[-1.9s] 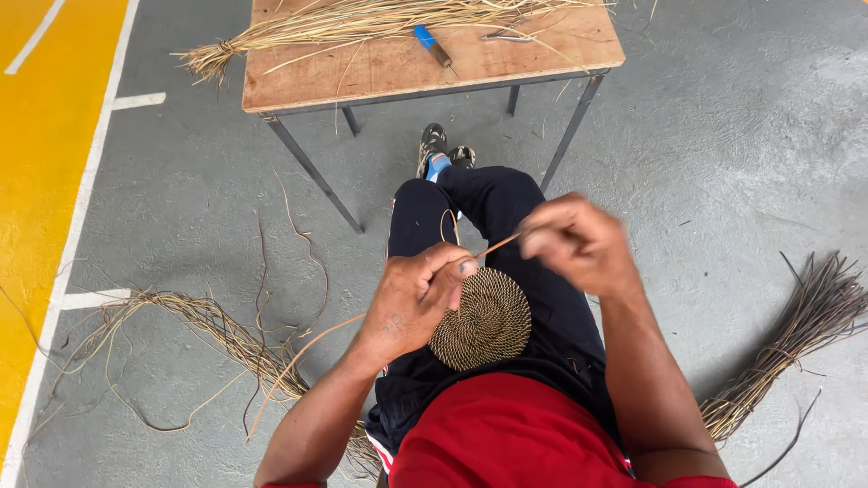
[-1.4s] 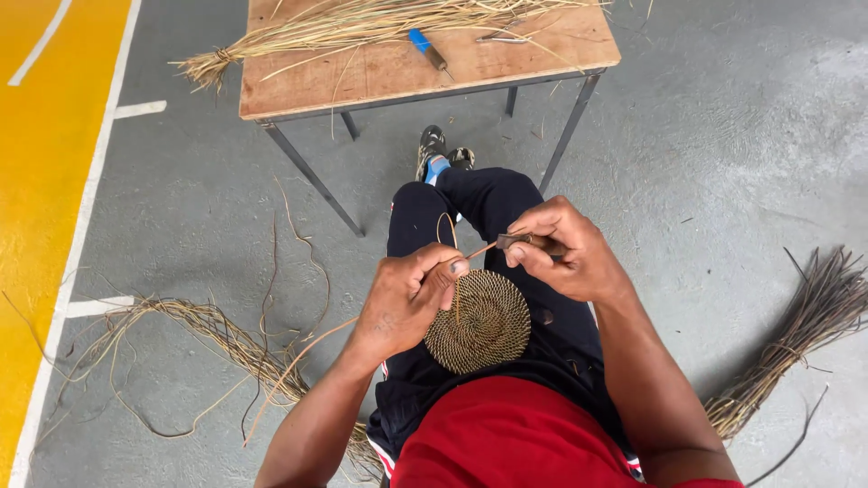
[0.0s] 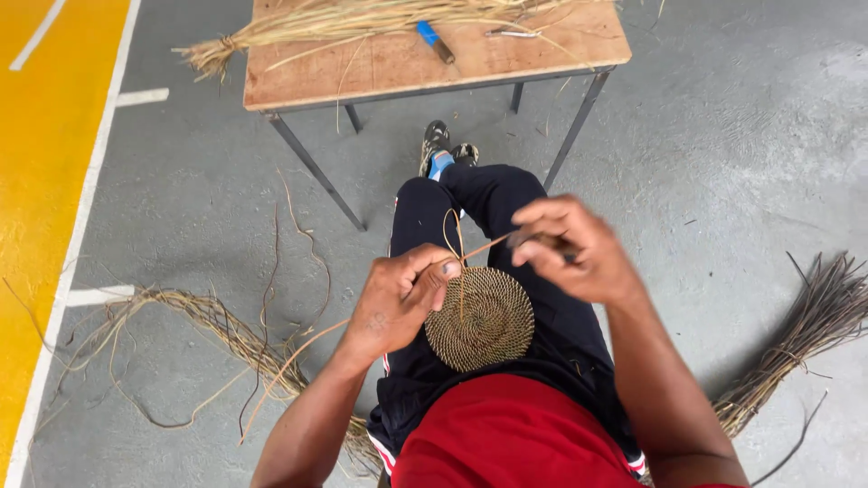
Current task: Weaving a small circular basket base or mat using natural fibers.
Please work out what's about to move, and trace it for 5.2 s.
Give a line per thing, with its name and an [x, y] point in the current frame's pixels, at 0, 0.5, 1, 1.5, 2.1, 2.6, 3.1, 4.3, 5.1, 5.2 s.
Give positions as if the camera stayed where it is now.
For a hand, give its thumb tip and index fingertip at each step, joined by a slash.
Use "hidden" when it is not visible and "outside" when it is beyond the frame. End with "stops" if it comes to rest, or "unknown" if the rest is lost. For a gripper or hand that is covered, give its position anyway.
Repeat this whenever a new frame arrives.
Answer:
small wooden-handled knife: [542, 241] [547, 252] [525, 85] [474, 33] [497, 39] hidden hidden hidden hidden hidden
long reddish-brown fiber strand: [306, 343] [306, 342] [283, 315] [261, 280] [262, 302] [293, 316] [284, 326] [291, 326] [304, 327] [302, 328]
left hand: [455, 265]/[459, 273] [460, 280]/[465, 283] [423, 238]/[437, 221] [414, 239]/[423, 220] [415, 251]/[421, 239] [460, 275]/[464, 269] [450, 289]/[458, 278] [460, 281]/[462, 276] [462, 285]/[455, 283] [463, 284]/[454, 286]
right hand: [535, 243]/[534, 216] [527, 257]/[522, 242] [518, 90]/[525, 84] [474, 41]/[481, 28] [513, 102]/[507, 97] [494, 282]/[487, 272] [491, 286]/[485, 278] stops

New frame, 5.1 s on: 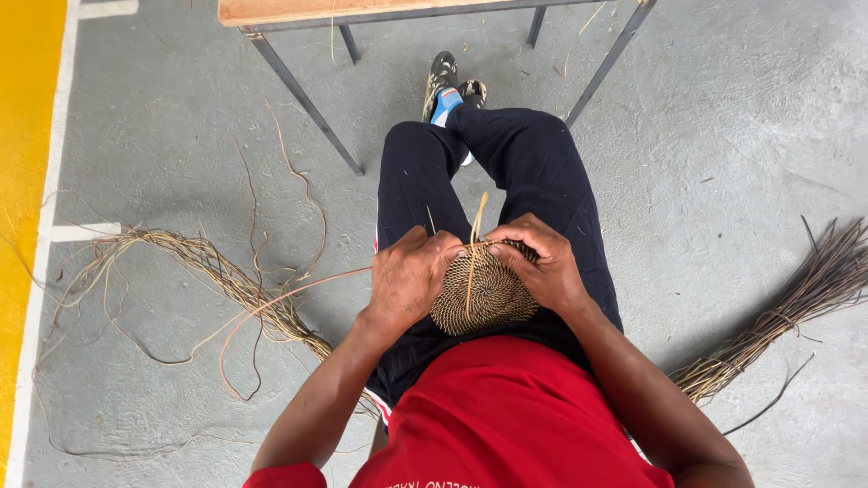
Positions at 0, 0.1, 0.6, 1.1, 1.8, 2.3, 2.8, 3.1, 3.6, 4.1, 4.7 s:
round woven fiber mat: [484, 287] [484, 290] [484, 290] [483, 277] [483, 274] [478, 281] [476, 282] [477, 285] [479, 286] [475, 276] [474, 273]
long reddish-brown fiber strand: [294, 290] [292, 292] [294, 289] [296, 274] [301, 259] [297, 247] [292, 246] [287, 244] [297, 251] stops
pale yellow stitching fiber: [481, 205] [481, 205] [481, 205] [481, 205] [481, 205] [512, 198] [507, 198] [524, 189] [510, 169] [481, 178] [460, 284]
left hand: [461, 249]/[453, 247] [462, 249]/[453, 250] [461, 247]/[455, 249] [470, 242]/[467, 230] [480, 228]/[479, 219] [487, 233]/[481, 231] [486, 233]/[484, 230] [480, 236]/[481, 233] [478, 239]/[489, 228] [466, 224]/[481, 214] [463, 223]/[478, 213]
right hand: [492, 251]/[489, 240] [490, 253]/[488, 243] [490, 254]/[488, 244] [495, 241]/[498, 226] [493, 236]/[496, 217] [506, 238]/[506, 232] [491, 247]/[500, 232] [500, 234]/[501, 231] [494, 212]/[492, 211] [463, 288]/[461, 287] [434, 330]/[433, 330]

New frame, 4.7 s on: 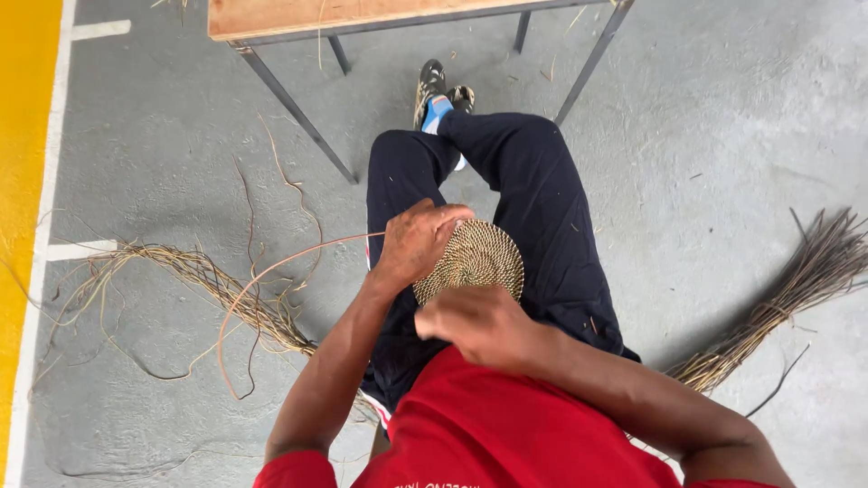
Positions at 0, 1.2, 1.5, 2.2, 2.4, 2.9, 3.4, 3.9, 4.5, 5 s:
round woven fiber mat: [468, 270] [466, 274] [461, 274] [472, 273] [480, 275] [487, 276] [488, 281] [488, 279] [476, 270] [478, 266]
blue-handled awl: hidden hidden outside [559, 188] [528, 175] [520, 182] [519, 185] [510, 184] [517, 227] [524, 231]
long reddish-brown fiber strand: [290, 258] [278, 248] [272, 251] [288, 263] [289, 260] [295, 257] [294, 267] [295, 259] [295, 221] [300, 263]
pale yellow stitching fiber: [452, 278] [439, 355] [346, 359] [378, 367] [385, 365] [387, 365] [391, 371] [376, 369] [367, 332] [380, 348]
left hand: [455, 221]/[469, 211] [463, 227]/[469, 207] [459, 227]/[460, 211] [455, 232]/[456, 221] [465, 240]/[467, 233] [474, 247]/[475, 238] [477, 255]/[477, 242] [481, 250]/[479, 242] [475, 224]/[474, 221] [466, 224]/[449, 224]

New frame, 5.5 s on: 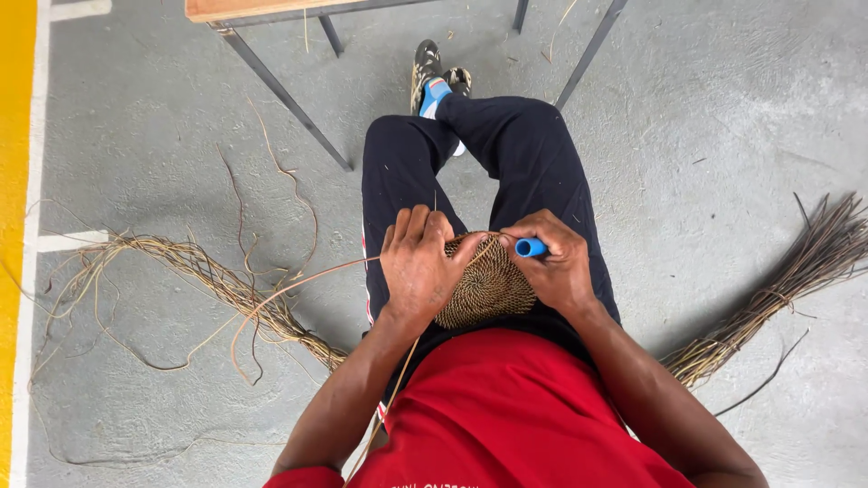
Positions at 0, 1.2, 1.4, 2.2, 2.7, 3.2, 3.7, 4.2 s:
blue-handled awl: [528, 248] [519, 252] [514, 251] [612, 189] [538, 216] [529, 218] [535, 213] [538, 241]
pale yellow stitching fiber: [404, 366] [384, 348] [476, 236] [522, 199] [546, 232] [539, 228] [532, 182] [527, 193]
left hand: [484, 235]/[444, 242] [470, 230]/[468, 226] stops
right hand: [500, 239]/[505, 233] [494, 247]/[498, 226] [496, 236]/[497, 226] [573, 182]/[573, 180] [506, 223]/[505, 218] [501, 230]/[499, 228] [506, 227]/[501, 227] [509, 242]/[510, 239]

